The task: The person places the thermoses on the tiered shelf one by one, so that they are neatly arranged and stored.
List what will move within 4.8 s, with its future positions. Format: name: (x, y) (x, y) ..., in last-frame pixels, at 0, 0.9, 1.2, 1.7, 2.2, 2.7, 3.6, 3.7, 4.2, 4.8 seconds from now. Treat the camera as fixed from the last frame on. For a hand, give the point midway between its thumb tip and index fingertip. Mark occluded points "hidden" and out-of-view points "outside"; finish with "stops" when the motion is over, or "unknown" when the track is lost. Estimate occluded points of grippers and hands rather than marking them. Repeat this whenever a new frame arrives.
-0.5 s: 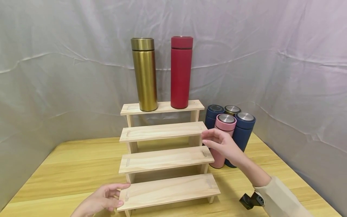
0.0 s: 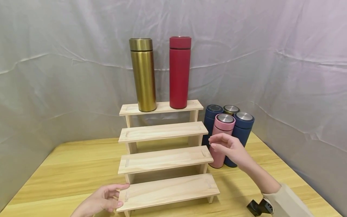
right hand: (212, 143) (229, 146) (234, 145) (242, 144) (252, 142) (247, 139) (238, 138) (237, 138) (238, 138) (240, 140)

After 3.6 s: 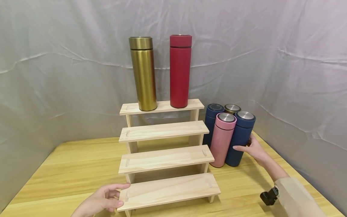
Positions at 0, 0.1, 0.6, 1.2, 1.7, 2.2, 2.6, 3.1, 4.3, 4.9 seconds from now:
navy blue thermos with silver top: (240, 139) (240, 139) (240, 139) (242, 140) (246, 140) (248, 140) (250, 140) (252, 139) (246, 131) (238, 128)
right hand: (239, 137) (239, 138) (239, 138) (241, 139) (246, 140) (247, 140) (250, 140) (250, 139) (243, 131) (236, 128)

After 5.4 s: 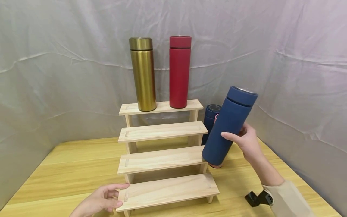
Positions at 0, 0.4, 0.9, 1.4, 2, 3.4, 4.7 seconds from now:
navy blue thermos with silver top: (229, 126) (220, 123) (211, 122) (200, 117) (185, 110) (153, 100) (145, 101)
right hand: (227, 126) (219, 123) (211, 120) (199, 116) (183, 109) (151, 101) (148, 100)

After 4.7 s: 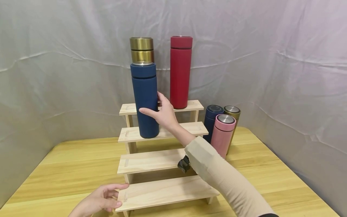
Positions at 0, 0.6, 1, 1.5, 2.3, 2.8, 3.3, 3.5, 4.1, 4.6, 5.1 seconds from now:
right hand: (148, 100) (154, 104) (160, 107) (168, 112) (177, 123) (183, 129) (194, 134) (198, 137) (213, 141) (228, 139) (234, 138)

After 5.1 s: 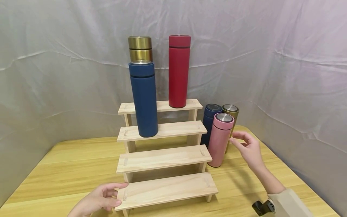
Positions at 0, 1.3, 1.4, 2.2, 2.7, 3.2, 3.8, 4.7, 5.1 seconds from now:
pink thermos: (220, 140) (220, 140) (220, 140) (220, 140) (221, 140) (222, 137) (228, 129) (227, 116) (221, 109)
right hand: (232, 136) (224, 136) (224, 137) (220, 142) (221, 142) (223, 138) (228, 132) (226, 119) (220, 112)

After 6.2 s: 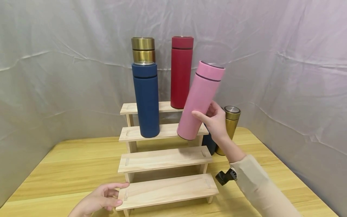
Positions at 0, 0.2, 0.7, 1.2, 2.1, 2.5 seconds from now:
pink thermos: (200, 101) (195, 101) (188, 101) (181, 101) (174, 100) (174, 100)
right hand: (198, 105) (193, 106) (187, 105) (181, 105) (175, 103) (176, 103)

